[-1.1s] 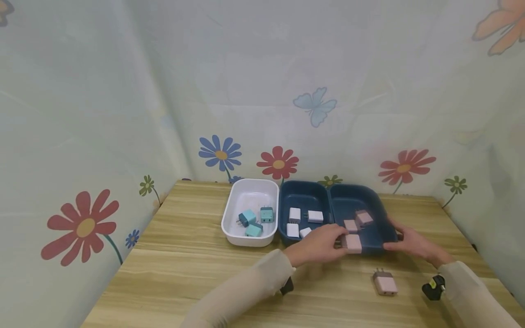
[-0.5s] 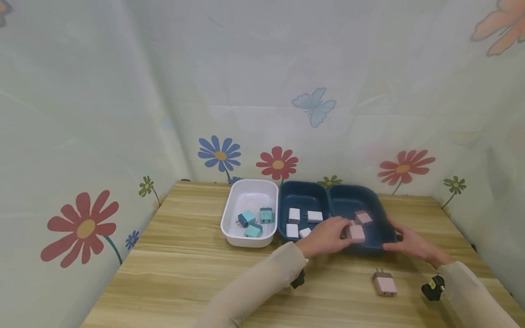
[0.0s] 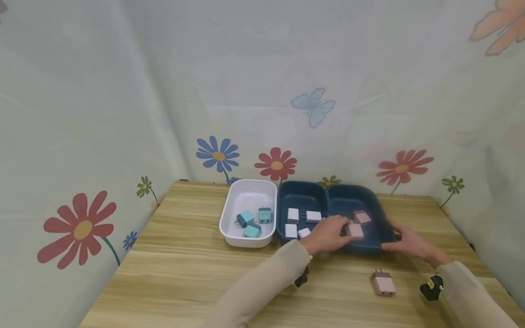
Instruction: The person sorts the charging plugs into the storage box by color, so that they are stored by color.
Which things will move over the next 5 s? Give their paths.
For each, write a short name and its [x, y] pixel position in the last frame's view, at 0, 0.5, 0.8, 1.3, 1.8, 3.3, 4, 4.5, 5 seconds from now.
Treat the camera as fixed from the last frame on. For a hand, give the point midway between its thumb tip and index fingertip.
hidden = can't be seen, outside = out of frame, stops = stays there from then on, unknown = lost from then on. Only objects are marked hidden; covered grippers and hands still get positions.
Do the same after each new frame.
pink charging plug: [384, 283] [384, 283] [384, 283] [384, 283] [384, 283] [385, 284] [386, 285] [373, 286] [358, 273]
left hand: [346, 229] [346, 229] [343, 228] [342, 240] [353, 265] [373, 280] [375, 284] [364, 284] [350, 269]

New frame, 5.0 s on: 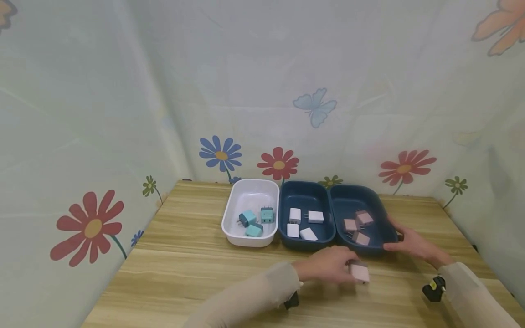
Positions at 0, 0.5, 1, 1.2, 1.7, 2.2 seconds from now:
pink charging plug: [359, 272] [349, 250] [347, 233] [347, 228] [346, 222] [343, 216]
left hand: [351, 269] [342, 249] [340, 231] [340, 227] [338, 219] [337, 215]

